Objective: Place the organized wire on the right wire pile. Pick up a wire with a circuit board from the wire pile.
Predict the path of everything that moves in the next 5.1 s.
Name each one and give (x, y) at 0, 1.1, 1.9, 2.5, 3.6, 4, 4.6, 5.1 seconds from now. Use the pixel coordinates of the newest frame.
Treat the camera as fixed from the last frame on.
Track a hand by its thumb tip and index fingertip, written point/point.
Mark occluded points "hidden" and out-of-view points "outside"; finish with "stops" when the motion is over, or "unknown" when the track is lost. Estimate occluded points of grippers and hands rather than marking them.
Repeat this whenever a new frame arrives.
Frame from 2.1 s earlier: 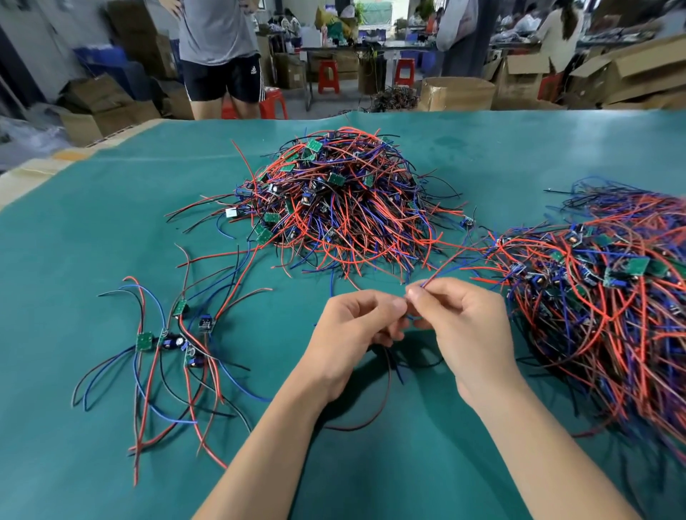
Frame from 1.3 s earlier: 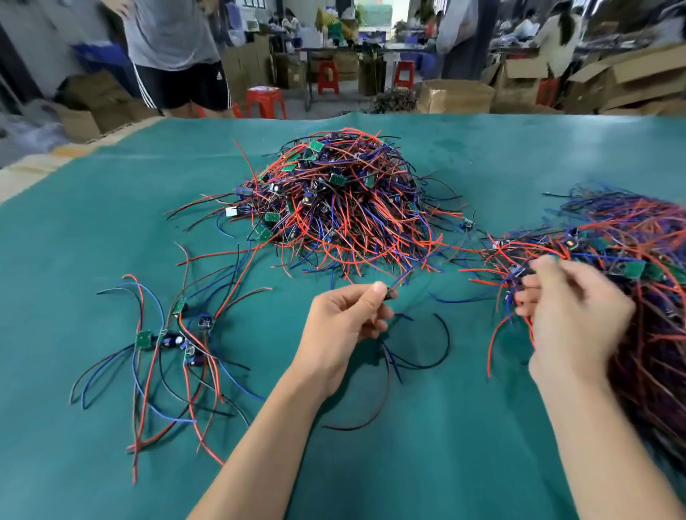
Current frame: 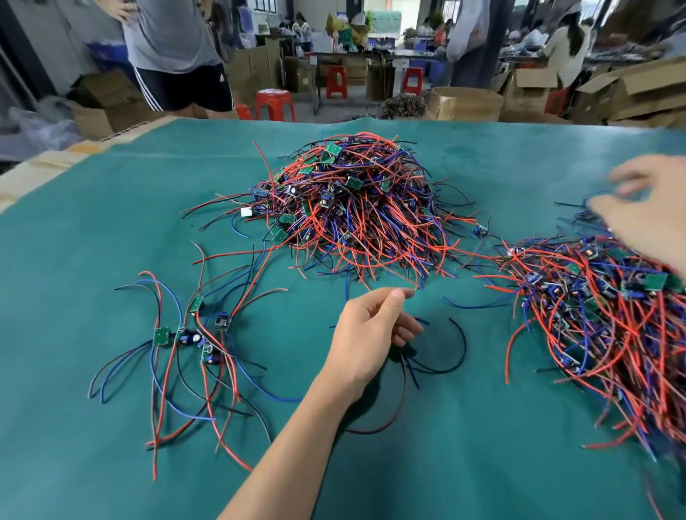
small circuit board with red, blue and black wires: hidden (362, 218) (398, 320) (402, 317) (429, 315) (430, 313) (437, 314) (447, 322)
left hand: (395, 292)/(416, 295) (390, 293)/(401, 284) (398, 303)/(418, 295) (397, 281)/(426, 277) (425, 318)/(430, 322) (420, 314)/(423, 329) (423, 315)/(427, 331) (434, 323)/(436, 339)
right hand: (596, 201)/(604, 187) (408, 259)/(414, 263) (401, 328)/(408, 324) (408, 316)/(418, 301) (429, 307)/(440, 297) (438, 297)/(455, 291) (444, 290)/(449, 296) (528, 263)/(533, 265)

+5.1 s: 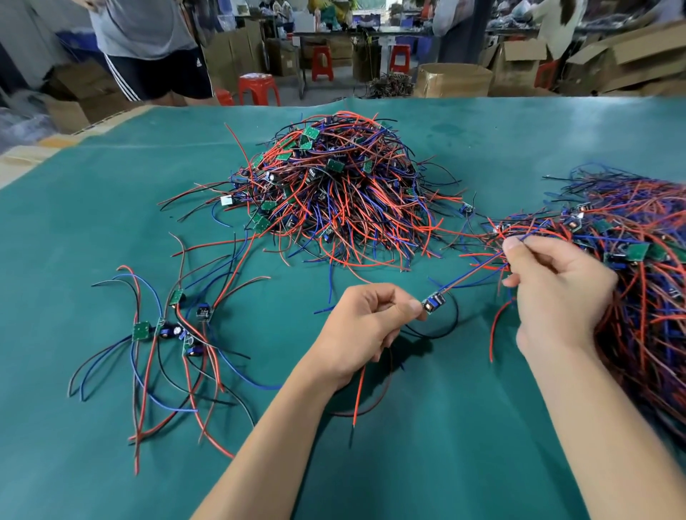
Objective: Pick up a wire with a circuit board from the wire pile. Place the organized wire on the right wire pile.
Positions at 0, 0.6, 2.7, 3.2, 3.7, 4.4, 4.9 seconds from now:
small circuit board with red, blue and black wires: (432, 302) (430, 303) hidden hidden (159, 332) stops
small circuit board with red, blue and black wires: hidden hidden hidden hidden hidden (385, 230) (372, 318)
left hand: (418, 304)/(421, 320) (415, 305)/(418, 319) (406, 311)/(424, 321) unknown
right hand: (511, 238)/(517, 240) (550, 225)/(552, 229) unknown

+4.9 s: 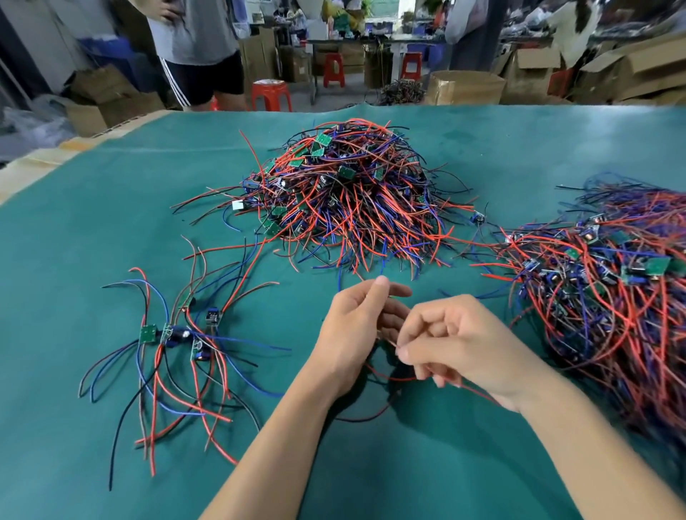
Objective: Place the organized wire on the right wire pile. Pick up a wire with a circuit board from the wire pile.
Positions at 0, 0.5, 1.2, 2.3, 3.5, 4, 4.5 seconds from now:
small circuit board with red, blue and black wires: (381, 327) (388, 325) (421, 302) (420, 306) (425, 295) (643, 223) (499, 302)
left hand: (381, 277)/(408, 299) (395, 279)/(425, 291) (417, 306)/(425, 305) (434, 308)/(425, 335) (410, 304)/(424, 324) (416, 312)/(431, 329) (410, 312)/(422, 318)
right hand: (398, 359)/(405, 361) (377, 334)/(381, 323) (420, 291)/(424, 298) (423, 295)/(416, 302) (411, 299)/(405, 292) (622, 199)/(609, 232) (420, 259)/(423, 226)

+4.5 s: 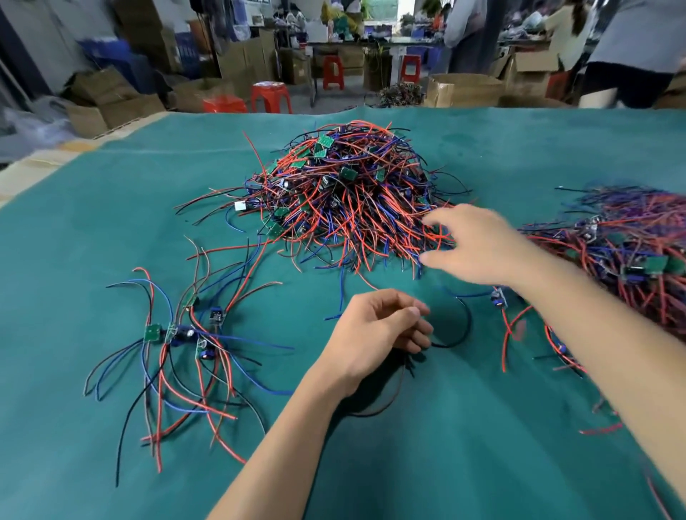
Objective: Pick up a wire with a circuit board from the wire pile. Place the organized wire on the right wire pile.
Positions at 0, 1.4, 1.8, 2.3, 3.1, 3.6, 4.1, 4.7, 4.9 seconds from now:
small circuit board with red, blue and black wires: hidden (387, 279) (383, 283) (404, 300) (415, 302) (419, 301) (412, 292) (419, 292) (418, 292)
left hand: (412, 312)/(424, 318) (400, 284)/(383, 303) (389, 287)/(374, 299) (414, 315)/(410, 300) (414, 300)/(423, 289) (403, 309)/(404, 278) (424, 309)/(419, 320) (417, 305)/(428, 320) (416, 305)/(426, 320)
right hand: (422, 260)/(425, 227) (399, 372)/(418, 372) (396, 379)/(408, 382) (410, 291)/(410, 290) (419, 295)/(417, 292) (424, 289)/(421, 287) (426, 289)/(423, 283) (432, 280)/(422, 280) (431, 279)/(425, 280)

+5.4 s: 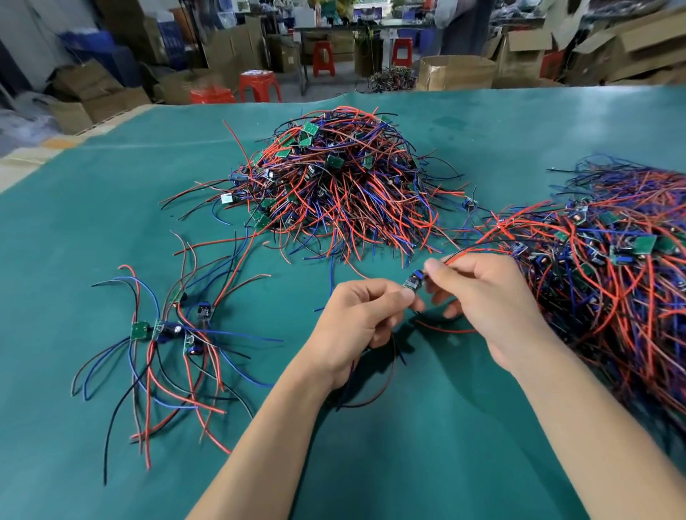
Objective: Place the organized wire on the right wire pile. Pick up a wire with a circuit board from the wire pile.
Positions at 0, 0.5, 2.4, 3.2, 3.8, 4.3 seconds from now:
small circuit board with red, blue and black wires: (414, 281) (416, 280) (175, 369) stops
left hand: (413, 293)/(421, 310) (410, 291)/(417, 306) (408, 304)/(418, 314) (387, 275)/(399, 280) (379, 270)/(391, 273) (382, 291)/(389, 279)
right hand: (426, 260)/(424, 284) (549, 228)/(521, 246) (295, 205)/(306, 169) (402, 226)/(406, 240) (405, 250)/(404, 258) (427, 283)/(424, 280)

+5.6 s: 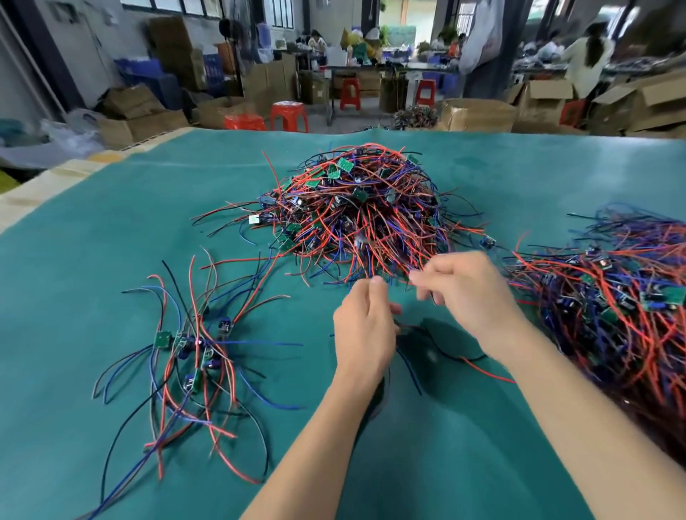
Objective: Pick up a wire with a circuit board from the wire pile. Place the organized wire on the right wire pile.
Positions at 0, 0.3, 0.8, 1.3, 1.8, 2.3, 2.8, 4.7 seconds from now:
small circuit board with red, blue and black wires: (361, 242) (370, 274) (431, 312) (474, 303) (435, 309) (442, 315) (455, 324) (226, 303)
left hand: (377, 281)/(391, 298) (374, 277)/(393, 298) (444, 312)/(443, 338) (433, 289)/(453, 293) (435, 292)/(458, 319) (442, 315)/(447, 335) (451, 323)/(459, 345) (446, 331)/(453, 338)
right hand: (407, 275)/(419, 300) (390, 365)/(406, 384) (424, 293)/(422, 306) (486, 294)/(451, 286) (438, 289)/(431, 294) (443, 293)/(442, 298) (492, 269)/(502, 301) (382, 222)/(389, 219)

